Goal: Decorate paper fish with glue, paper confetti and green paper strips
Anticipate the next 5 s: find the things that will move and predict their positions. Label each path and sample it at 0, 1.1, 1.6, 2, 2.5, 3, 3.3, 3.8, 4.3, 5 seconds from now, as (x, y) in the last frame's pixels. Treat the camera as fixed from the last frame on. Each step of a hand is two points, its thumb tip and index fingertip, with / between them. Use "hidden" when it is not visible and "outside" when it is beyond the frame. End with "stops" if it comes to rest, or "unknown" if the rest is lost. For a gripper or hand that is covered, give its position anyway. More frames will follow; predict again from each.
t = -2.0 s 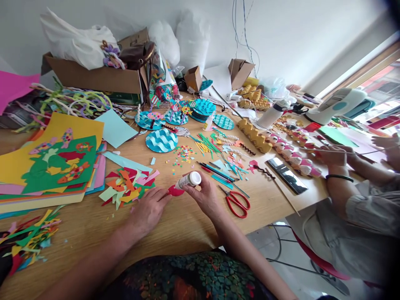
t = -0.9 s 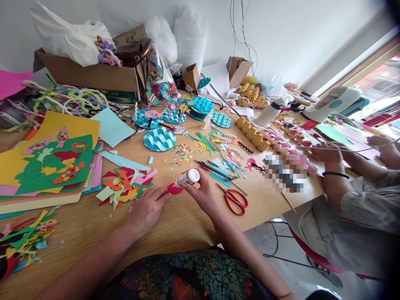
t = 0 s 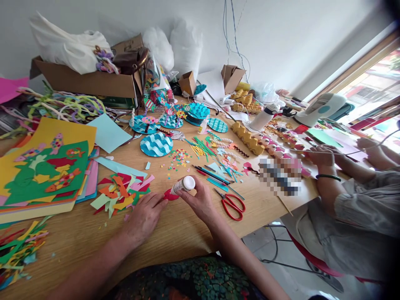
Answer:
small white glue bottle: (183, 186) (179, 186) (178, 186) (181, 184) (188, 179) (185, 184) (182, 184) (178, 184) stops
right hand: (177, 190)/(181, 186) (172, 191)/(177, 187) (172, 191)/(178, 189) (175, 189)/(182, 186) (184, 182)/(188, 179) (177, 189)/(183, 186) (175, 190)/(181, 186) stops

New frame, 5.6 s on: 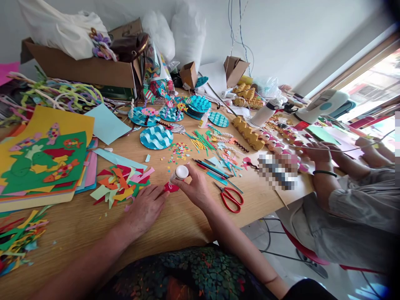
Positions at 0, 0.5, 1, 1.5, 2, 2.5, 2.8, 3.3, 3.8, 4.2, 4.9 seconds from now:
small white glue bottle: (179, 175) (181, 175) (187, 174) (185, 178) (187, 179) (184, 181) (187, 178) (190, 177) (184, 175) (180, 174) (186, 173)
right hand: (173, 179)/(179, 178) (173, 180)/(180, 177) (179, 180)/(186, 177) (179, 181)/(184, 180) (179, 183)/(183, 182) (179, 183)/(183, 184) (180, 182)/(184, 181) (182, 182)/(187, 180) (178, 178)/(183, 177) (173, 178)/(178, 176) (178, 178)/(184, 175)

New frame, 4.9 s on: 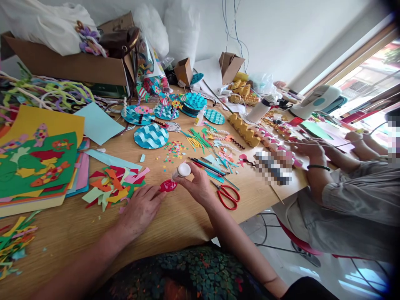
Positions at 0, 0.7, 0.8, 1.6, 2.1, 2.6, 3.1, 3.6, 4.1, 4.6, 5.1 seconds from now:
small white glue bottle: (181, 172) (179, 179) (178, 177) (177, 180) (178, 180) (181, 179) (177, 176) (174, 175) (174, 173) (175, 173) (184, 174)
right hand: (173, 177)/(179, 175) (173, 184)/(179, 181) (171, 182)/(177, 180) (170, 186)/(175, 182) (171, 187)/(176, 182) (174, 184)/(180, 180) (171, 183)/(176, 178) (167, 181)/(172, 177) (168, 178)/(175, 176) (169, 178)/(175, 175) (177, 179)/(184, 177)

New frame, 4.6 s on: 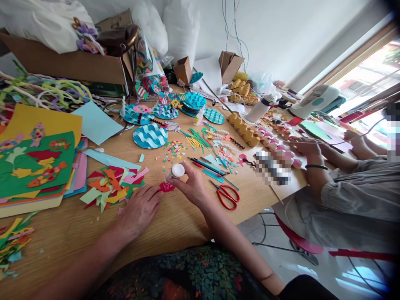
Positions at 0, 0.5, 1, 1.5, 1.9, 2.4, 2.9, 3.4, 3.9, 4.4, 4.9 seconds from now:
small white glue bottle: (175, 173) (184, 174) (184, 175) (185, 173) (185, 172) (184, 174) (180, 170) (181, 172) (169, 173) (173, 172) (184, 172)
right hand: (169, 178)/(175, 176) (176, 180)/(184, 177) (178, 181)/(184, 178) (178, 178)/(183, 176) (179, 177)/(183, 173) (178, 179)/(183, 177) (174, 175)/(179, 172) (175, 178)/(180, 173) (163, 180)/(169, 174) (165, 179)/(170, 173) (178, 177)/(183, 174)

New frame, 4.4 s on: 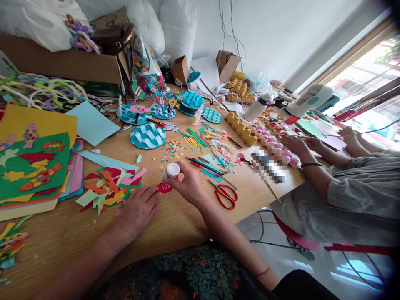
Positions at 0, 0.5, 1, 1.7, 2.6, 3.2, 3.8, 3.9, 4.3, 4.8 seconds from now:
small white glue bottle: (171, 172) (182, 172) (177, 179) (172, 180) (171, 177) (181, 176) (176, 177) (177, 176) (173, 175) (179, 172)
right hand: (163, 180)/(168, 173) (176, 178)/(181, 175) (171, 186)/(176, 181) (166, 187)/(170, 182) (164, 185)/(170, 180) (173, 184)/(180, 180) (171, 183)/(176, 179) (171, 183)/(177, 179) (166, 182)/(172, 177) (172, 178)/(176, 173)

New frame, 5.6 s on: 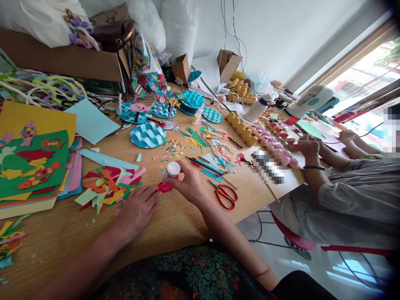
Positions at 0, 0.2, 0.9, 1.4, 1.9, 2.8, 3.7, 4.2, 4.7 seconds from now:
small white glue bottle: (171, 172) (169, 173) (178, 170) (183, 171) (179, 172) (170, 174) (192, 165) (169, 172) (187, 122)
left hand: (155, 200)/(161, 194) (155, 200)/(161, 194) (155, 200)/(161, 194) (156, 201)/(161, 194) (156, 201)/(161, 194) (155, 201)/(161, 194) (156, 199)/(162, 189) (169, 179)/(169, 166) (155, 179)/(161, 172)
right hand: (163, 179)/(168, 171) (162, 180)/(166, 172) (173, 175)/(177, 172) (177, 178)/(182, 174) (173, 179)/(178, 175) (163, 182)/(168, 175) (200, 164)/(197, 164) (176, 183)/(174, 175) (182, 133)/(185, 128)

